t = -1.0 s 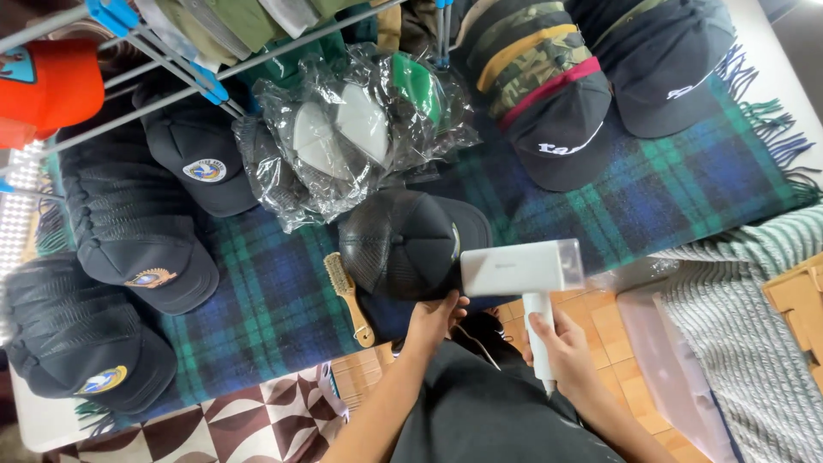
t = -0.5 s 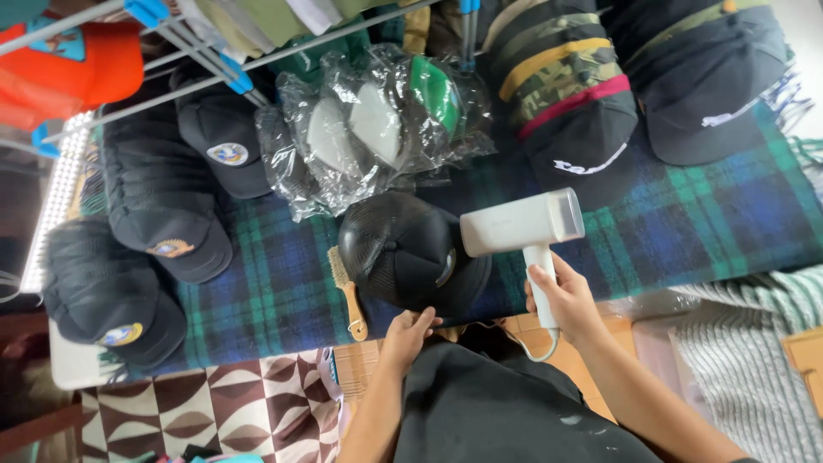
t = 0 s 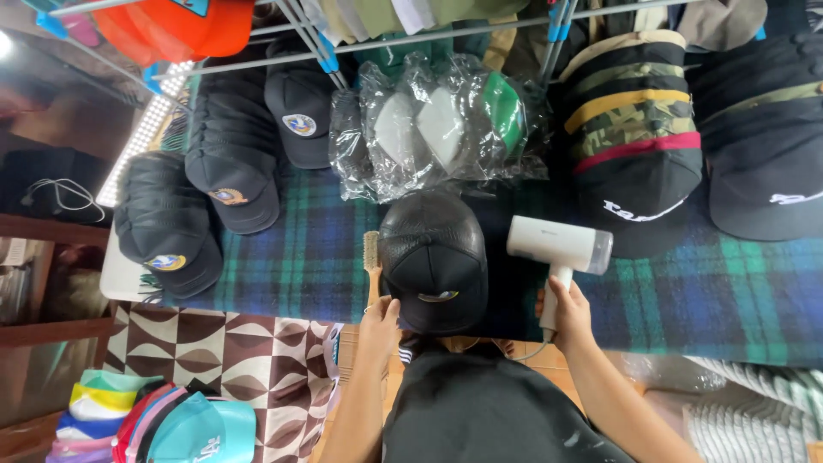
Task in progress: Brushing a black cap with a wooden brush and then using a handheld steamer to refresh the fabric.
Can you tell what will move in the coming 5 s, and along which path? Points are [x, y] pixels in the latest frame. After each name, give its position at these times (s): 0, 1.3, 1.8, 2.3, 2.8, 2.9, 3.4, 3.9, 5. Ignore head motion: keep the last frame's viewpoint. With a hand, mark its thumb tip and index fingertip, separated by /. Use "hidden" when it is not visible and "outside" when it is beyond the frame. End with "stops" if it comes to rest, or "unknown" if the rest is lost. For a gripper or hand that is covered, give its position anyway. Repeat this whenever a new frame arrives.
black mesh cap with yellow-edged patch: [433, 261] [433, 259] [436, 285] [452, 309] [439, 283] [440, 283] [440, 281] [428, 278] [467, 300]
left hand: [394, 301]/[397, 299] [381, 262]/[370, 223] [383, 274]/[383, 261] [403, 315]/[401, 300] [390, 259]/[393, 259] [389, 260]/[392, 261] [429, 270]/[375, 246] [425, 246]/[376, 233] [383, 282]/[412, 275]
right hand: [553, 277]/[550, 281] [490, 252]/[494, 220] [504, 275]/[503, 260] [513, 283]/[511, 277] [502, 250]/[499, 248] [500, 250]/[496, 249] [497, 248]/[510, 247] [439, 244]/[485, 224] [533, 287]/[515, 273]

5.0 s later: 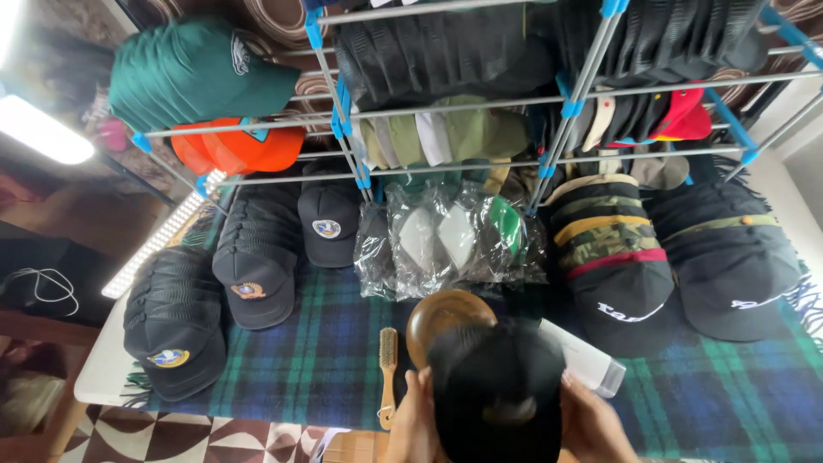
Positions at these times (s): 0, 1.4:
black mesh cap with yellow-edged patch: [496, 392] [358, 332]
left hand: [413, 375]/[437, 369] [277, 333]/[316, 324]
right hand: [560, 378]/[539, 365] [420, 329]/[416, 304]

